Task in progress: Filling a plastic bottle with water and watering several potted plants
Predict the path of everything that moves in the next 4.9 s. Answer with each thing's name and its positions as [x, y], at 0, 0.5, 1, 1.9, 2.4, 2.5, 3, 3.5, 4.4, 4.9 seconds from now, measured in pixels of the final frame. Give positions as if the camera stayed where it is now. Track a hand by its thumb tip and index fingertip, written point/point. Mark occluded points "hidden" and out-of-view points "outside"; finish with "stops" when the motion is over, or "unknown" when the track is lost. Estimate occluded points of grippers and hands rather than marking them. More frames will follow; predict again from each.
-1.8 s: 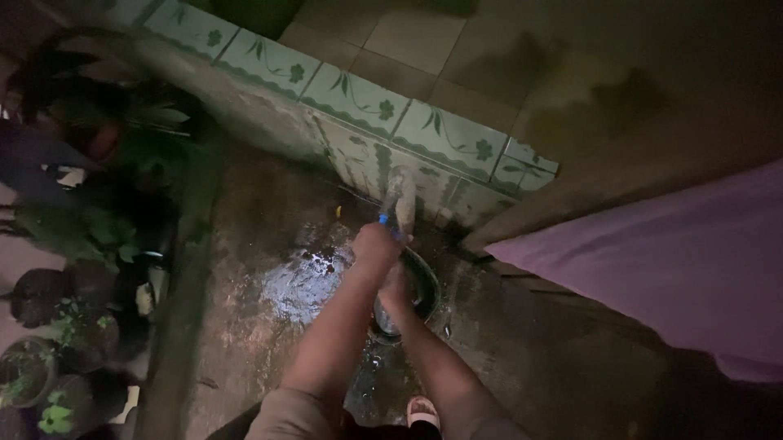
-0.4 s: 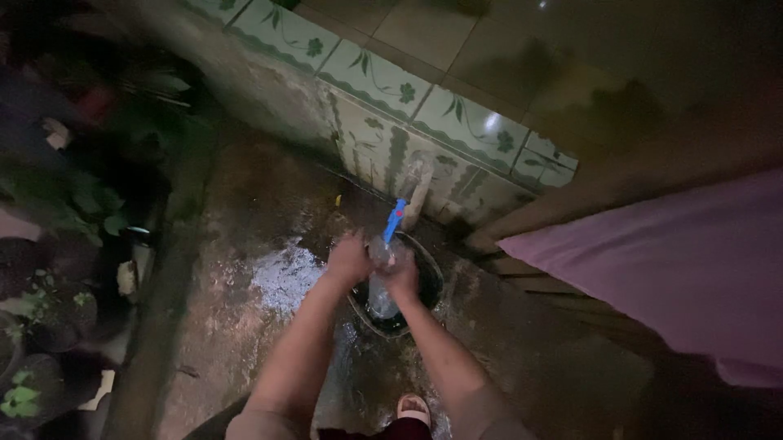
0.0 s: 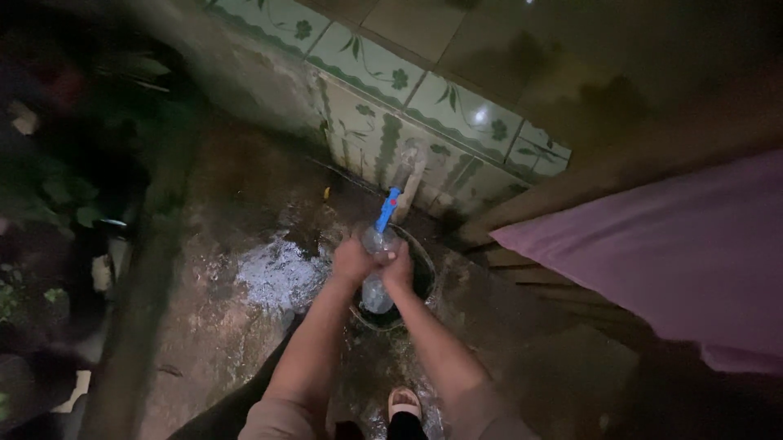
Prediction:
left hand: [391, 256]/[359, 234] [380, 256]/[365, 240] [384, 232]/[377, 228] [380, 232]/[378, 235] [378, 232]/[377, 233] [377, 233]/[375, 236] [378, 233]/[379, 231] stops
right hand: [384, 254]/[390, 244] [379, 250]/[392, 243] [365, 258]/[385, 241] [362, 255]/[385, 239] [367, 257]/[389, 242] [360, 251]/[384, 237] [369, 257]/[392, 241] stops

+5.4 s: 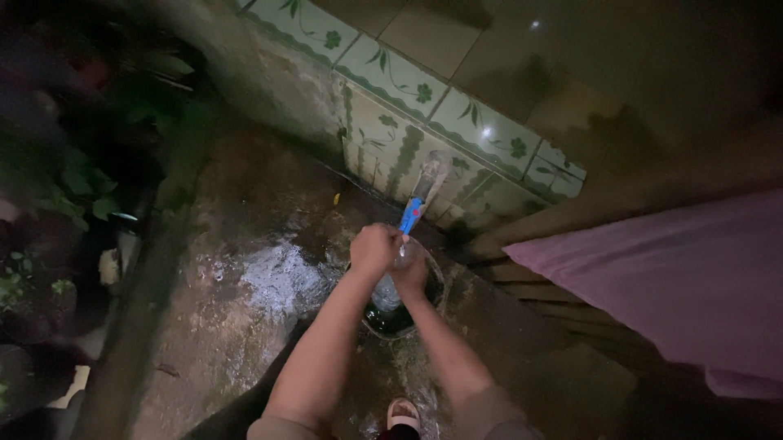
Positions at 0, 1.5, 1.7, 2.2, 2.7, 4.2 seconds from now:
left hand: [401, 239]/[402, 238] [401, 239]/[401, 238] [401, 240]/[403, 240] [405, 240]/[405, 240] [405, 238]/[406, 241] [409, 233]/[426, 223]

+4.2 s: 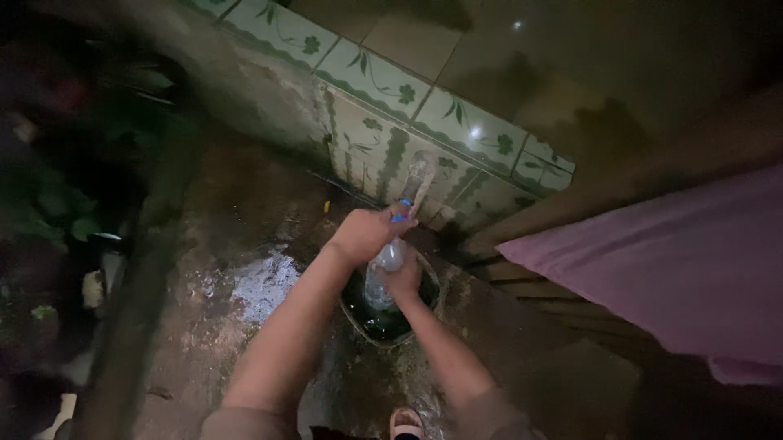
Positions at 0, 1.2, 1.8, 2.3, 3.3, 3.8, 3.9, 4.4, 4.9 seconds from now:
clear plastic bottle: [383, 273] [385, 271] [384, 272] [384, 272] [392, 281] [410, 301] [425, 308] [442, 369] outside
blue tap handle: [401, 215] [406, 228] [406, 229] [406, 232] [420, 225] stops
blue bottle cap: hidden hidden hidden hidden hidden hidden hidden [454, 376] outside
left hand: [396, 236]/[412, 225] [402, 239]/[409, 227] [402, 234]/[407, 226] [404, 239]/[400, 229] [424, 233]/[404, 216] [392, 264]/[411, 243] [415, 281]/[438, 266] [475, 388]/[467, 348] outside
right hand: [376, 266]/[400, 248] [374, 268]/[399, 248] [374, 269]/[400, 249] [374, 267]/[399, 253] [374, 277]/[400, 257] [393, 316]/[414, 277] [400, 321]/[425, 278] [415, 390]/[431, 324] outside/[387, 415]

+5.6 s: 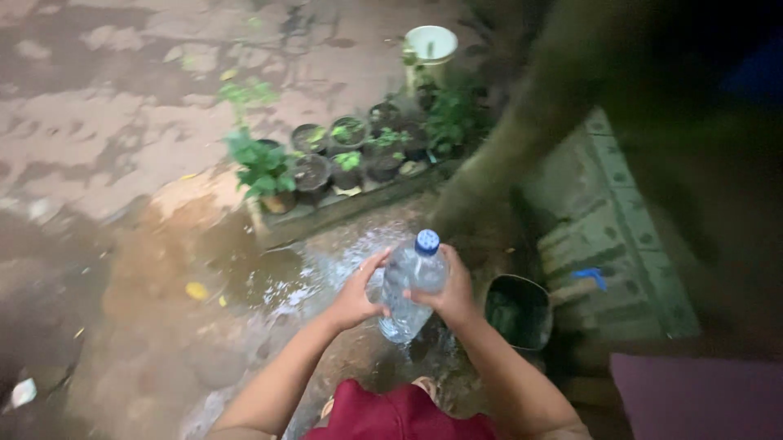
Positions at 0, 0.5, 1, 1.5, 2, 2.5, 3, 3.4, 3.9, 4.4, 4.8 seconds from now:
clear plastic bottle: [411, 288] [314, 235] [323, 188] [322, 157] [309, 137] [303, 114] [296, 79] [275, 76] [262, 95] [303, 125] [309, 131]
blue bottle cap: [427, 241] [300, 158] [276, 114] [267, 94] [259, 71] [256, 46] [247, 12] [219, 9] [204, 34] [259, 64] [265, 70]
left hand: [393, 322]/[389, 250] [345, 291]/[323, 259] [355, 214]/[342, 211] [345, 183]/[340, 182] [330, 163]/[333, 166] [316, 134]/[315, 143] [300, 98]/[308, 110] [280, 93]/[286, 105] [275, 109]/[281, 120] [310, 139]/[312, 148] [316, 145]/[321, 152]
right hand: [407, 295]/[436, 248] [286, 235]/[307, 194] [301, 183]/[315, 153] [297, 143]/[310, 125] [280, 120]/[299, 106] [284, 99]/[304, 88] [274, 66]/[294, 56] [266, 57]/[283, 49] [241, 82]/[262, 71] [285, 108]/[308, 100] [291, 113]/[315, 107]

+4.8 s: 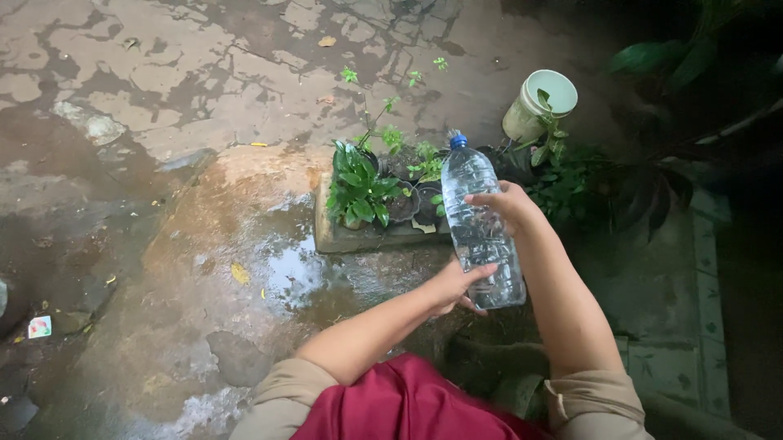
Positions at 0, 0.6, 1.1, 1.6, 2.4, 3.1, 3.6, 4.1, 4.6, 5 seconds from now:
clear plastic bottle: [481, 226] [490, 240] [471, 240] [459, 244] [469, 245] [448, 229] [469, 235] [486, 242] [482, 231] [498, 213]
blue bottle cap: [458, 142] [467, 155] [437, 157] [419, 167] [431, 170] [410, 156] [451, 157] [474, 164] [469, 154] [479, 140]
left hand: [501, 265]/[485, 255] [512, 282]/[494, 271] [495, 280]/[488, 272] [482, 279]/[478, 278] [495, 283]/[488, 279] [470, 261]/[463, 258] [489, 278]/[474, 264] [498, 278]/[487, 270] [500, 263]/[491, 258] [521, 244]/[508, 241]
right hand: [466, 198]/[484, 189] [476, 213]/[492, 203] [454, 216]/[468, 200] [439, 223]/[454, 204] [452, 222]/[466, 206] [431, 208]/[444, 192] [458, 213]/[473, 200] [478, 216]/[493, 210] [473, 207]/[492, 199] [488, 190]/[500, 182]

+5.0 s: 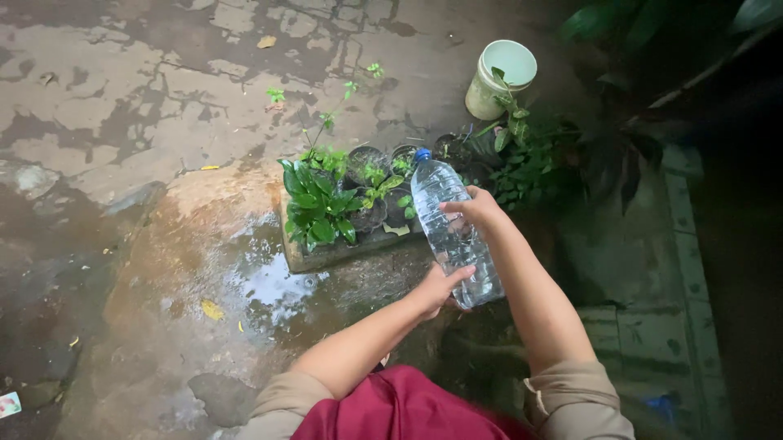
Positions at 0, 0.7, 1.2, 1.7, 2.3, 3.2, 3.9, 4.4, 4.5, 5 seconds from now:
clear plastic bottle: [454, 231] [477, 207] [509, 201] [492, 225] [479, 218] [474, 207] [479, 201] [475, 196] [475, 193] [470, 186]
blue bottle cap: [422, 155] [456, 128] [513, 121] [471, 152] [450, 153] [429, 148] [437, 141] [434, 137] [434, 133] [431, 126]
left hand: [480, 266]/[469, 259] [502, 257]/[464, 234] [511, 259]/[485, 227] [492, 204]/[475, 203] [473, 195]/[455, 192] [460, 187]/[447, 189] [467, 184]/[452, 184] [464, 176]/[452, 178] [463, 172]/[451, 174] [457, 165]/[443, 171]
right hand: [441, 208]/[454, 193] [481, 211]/[483, 186] [505, 232]/[512, 205] [495, 246]/[498, 221] [486, 252]/[487, 231] [484, 228]/[487, 215] [490, 218]/[493, 209] [485, 214]/[488, 204] [482, 211]/[486, 202] [477, 203]/[481, 195]

